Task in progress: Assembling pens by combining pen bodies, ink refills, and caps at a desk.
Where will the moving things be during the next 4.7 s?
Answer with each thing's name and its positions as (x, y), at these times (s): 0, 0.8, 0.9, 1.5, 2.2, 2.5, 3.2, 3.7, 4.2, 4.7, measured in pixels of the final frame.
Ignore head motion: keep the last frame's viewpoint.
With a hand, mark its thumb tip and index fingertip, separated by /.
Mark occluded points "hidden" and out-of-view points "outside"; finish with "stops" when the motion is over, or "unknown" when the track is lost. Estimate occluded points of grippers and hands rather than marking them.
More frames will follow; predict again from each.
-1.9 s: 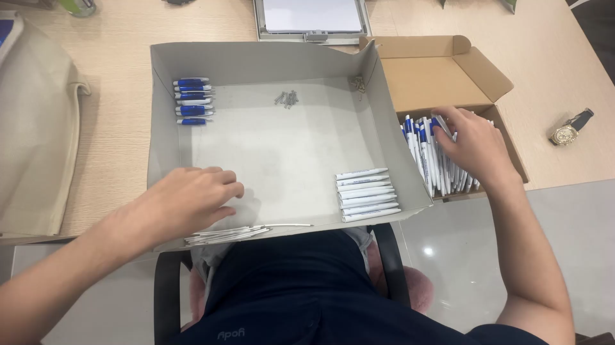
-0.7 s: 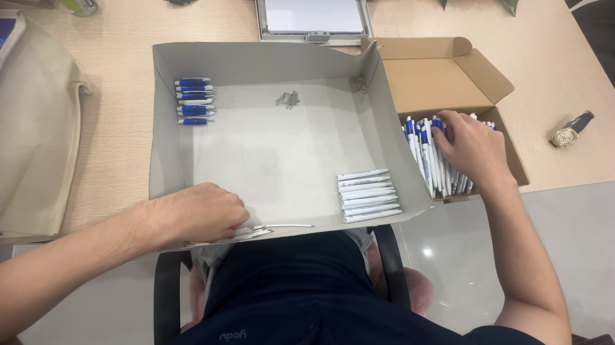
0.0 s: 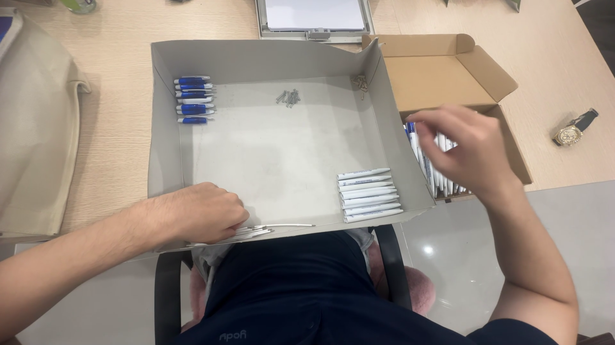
thin white ink refill: hidden hidden (260, 191) (269, 103) (292, 87) (296, 86) (294, 88) (295, 81) (294, 78) (309, 128)
white pen barrel: (363, 172) hidden hidden hidden (338, 174) (337, 174) (334, 176) (333, 175) (332, 171) hidden
left hand: (232, 224)/(217, 226) (236, 211)/(232, 213) (240, 197)/(236, 198) (262, 110)/(258, 106) (273, 91)/(269, 96) (272, 88)/(274, 94) (273, 93)/(271, 95) (277, 94)/(279, 83) (276, 92)/(277, 78) (286, 116)/(284, 123)
right hand: (420, 123)/(411, 122) (355, 177)/(353, 171) (355, 179)/(351, 173) (353, 177)/(350, 173) (348, 176)/(347, 172) (346, 176)/(345, 171) (344, 175)/(341, 171) (343, 175)/(339, 172) (340, 173)/(339, 168) (340, 149)/(320, 138)

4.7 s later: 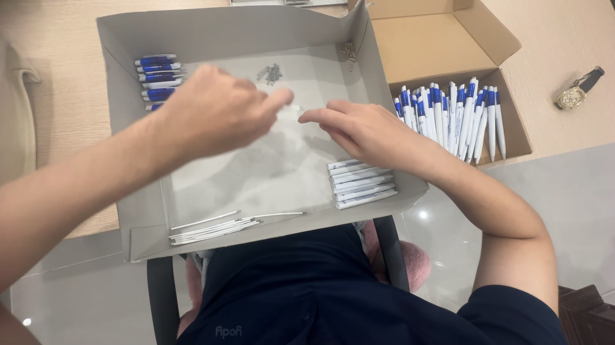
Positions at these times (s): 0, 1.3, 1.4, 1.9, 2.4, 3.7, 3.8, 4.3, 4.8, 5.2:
thin white ink refill: (290, 107) (296, 166) (293, 165) (288, 167) (289, 168) (298, 183) (298, 185) (269, 173) (272, 174) (279, 178)
white pen barrel: hidden (309, 130) (310, 133) (311, 139) (310, 141) (298, 159) (299, 156) (316, 150) (313, 166) (308, 172)
small metal spring: hidden (311, 150) (311, 155) (309, 161) (309, 164) hidden hidden (274, 171) (278, 172) hidden
left hand: (263, 95)/(262, 103) (246, 150)/(292, 142) (239, 148)/(284, 144) (252, 152)/(264, 159) (253, 151)/(264, 161) (280, 178)/(280, 179) (285, 178)/(265, 190) (251, 165)/(233, 183) (252, 165)/(239, 180) (271, 177)/(257, 176)
right hand: (327, 129)/(304, 118) (321, 153)/(321, 158) (321, 157)/(321, 160) (321, 162)/(319, 164) (320, 165)/(318, 166) (304, 187)/(310, 181) (305, 186)/(308, 179) (325, 160)/(295, 126) (322, 173)/(301, 158) (316, 177)/(299, 166)

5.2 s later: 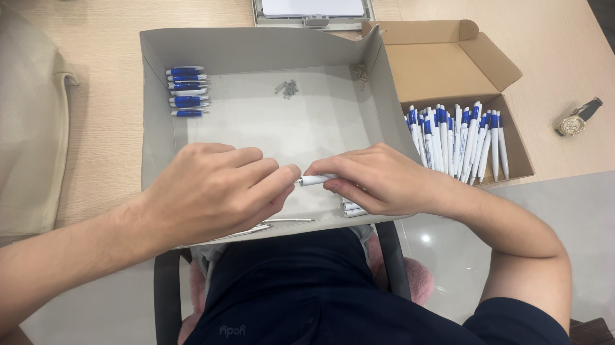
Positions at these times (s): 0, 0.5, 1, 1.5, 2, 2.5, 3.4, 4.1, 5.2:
white pen barrel: (321, 179) (318, 189) (314, 189) (301, 192) (296, 196) (295, 195) (300, 197) (301, 177) hidden
left hand: (289, 181)/(275, 179) (271, 168)/(286, 182) (295, 184)/(268, 191) (290, 185)/(269, 189) (292, 188)/(266, 191) (285, 180)/(265, 192) (295, 192)/(283, 192) (294, 179)/(287, 177) (297, 180)/(286, 178)
right hand: (329, 184)/(313, 173) (321, 196)/(310, 187) (341, 102)/(355, 106) (378, 88)/(371, 99) (379, 90)/(371, 102) (373, 91)/(368, 103) (359, 96)/(360, 100) (325, 126)/(322, 125) (304, 175)/(301, 176)

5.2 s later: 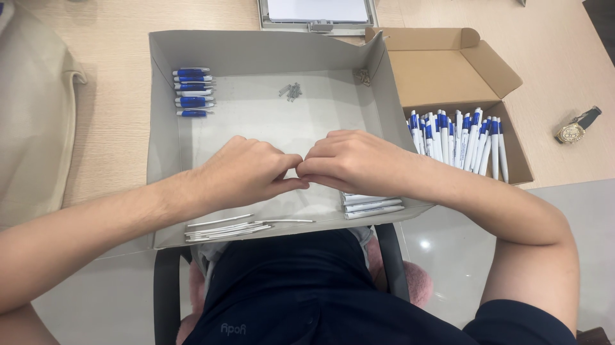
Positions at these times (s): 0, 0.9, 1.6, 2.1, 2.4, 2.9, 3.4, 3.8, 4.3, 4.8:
white pen barrel: hidden (299, 183) (301, 179) (304, 175) (310, 163) (312, 164) (318, 184) (322, 202) (319, 211) (320, 208)
blue pen cap with clicker: hidden hidden hidden hidden (238, 115) (292, 167) (303, 184) (309, 202) (310, 211) (288, 207)
left hand: (300, 181)/(289, 178) (174, 95)/(185, 102) (172, 95)/(182, 106) (183, 96)/(190, 98) (217, 105)/(213, 116) (277, 163)/(265, 168) (291, 187)/(283, 185) (295, 215)/(298, 199) (299, 225)/(305, 207) (295, 213)/(313, 204)
right hand: (307, 176)/(304, 177) (305, 178)/(294, 174) (308, 177)/(300, 173) (311, 178)/(299, 173) (311, 168)/(298, 161) (316, 166)/(311, 159) (315, 188)/(306, 174) (316, 208)/(307, 185) (317, 217)/(302, 191) (312, 213)/(293, 181)

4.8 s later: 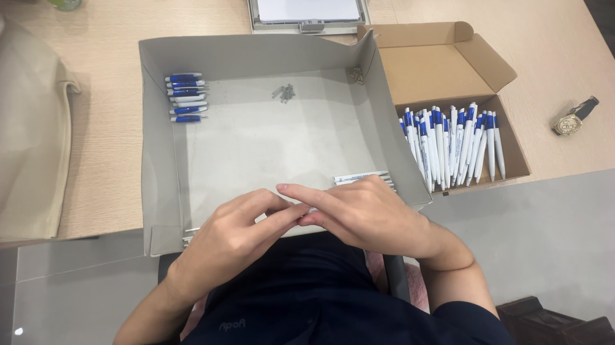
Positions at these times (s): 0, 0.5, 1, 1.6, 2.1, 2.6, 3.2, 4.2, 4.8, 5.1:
white pen barrel: (313, 211) (306, 197) (311, 207) (314, 207) (315, 210) (320, 224) (314, 214) (318, 218) stops
blue pen cap with clicker: (281, 211) (259, 208) (253, 224) (255, 223) (257, 228) (263, 239) (259, 229) stops
left hand: (289, 217)/(306, 208) (267, 210)/(268, 198) (265, 229)/(263, 215) (270, 230)/(266, 216) (275, 234)/(269, 218) (281, 246)/(276, 227) (267, 237)/(269, 222) (274, 241)/(271, 221) stops
right hand: (306, 216)/(286, 185) (317, 211)/(312, 177) (347, 201)/(348, 195) (351, 199)/(348, 194) (351, 199)/(344, 201) (364, 200)/(369, 227) (353, 207)/(353, 198) (354, 208)/(349, 204) (355, 207)/(353, 216) (357, 203)/(356, 220)

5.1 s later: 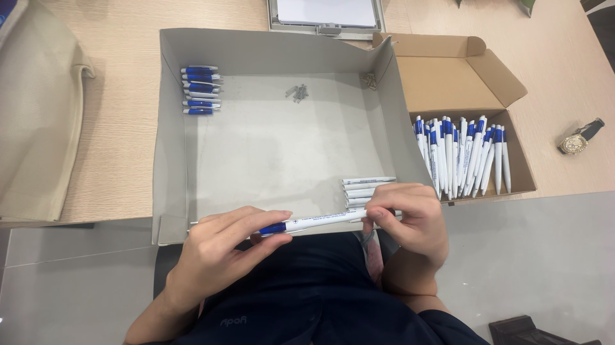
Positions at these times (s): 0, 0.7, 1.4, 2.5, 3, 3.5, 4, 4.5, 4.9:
right hand: (370, 206)/(367, 223) (374, 201)/(380, 234) (356, 228)/(362, 197) (354, 216)/(359, 211) (358, 219)/(359, 213) (361, 216)/(362, 218) (364, 215)/(368, 225) (370, 211)/(368, 228) (372, 209)/(374, 233)

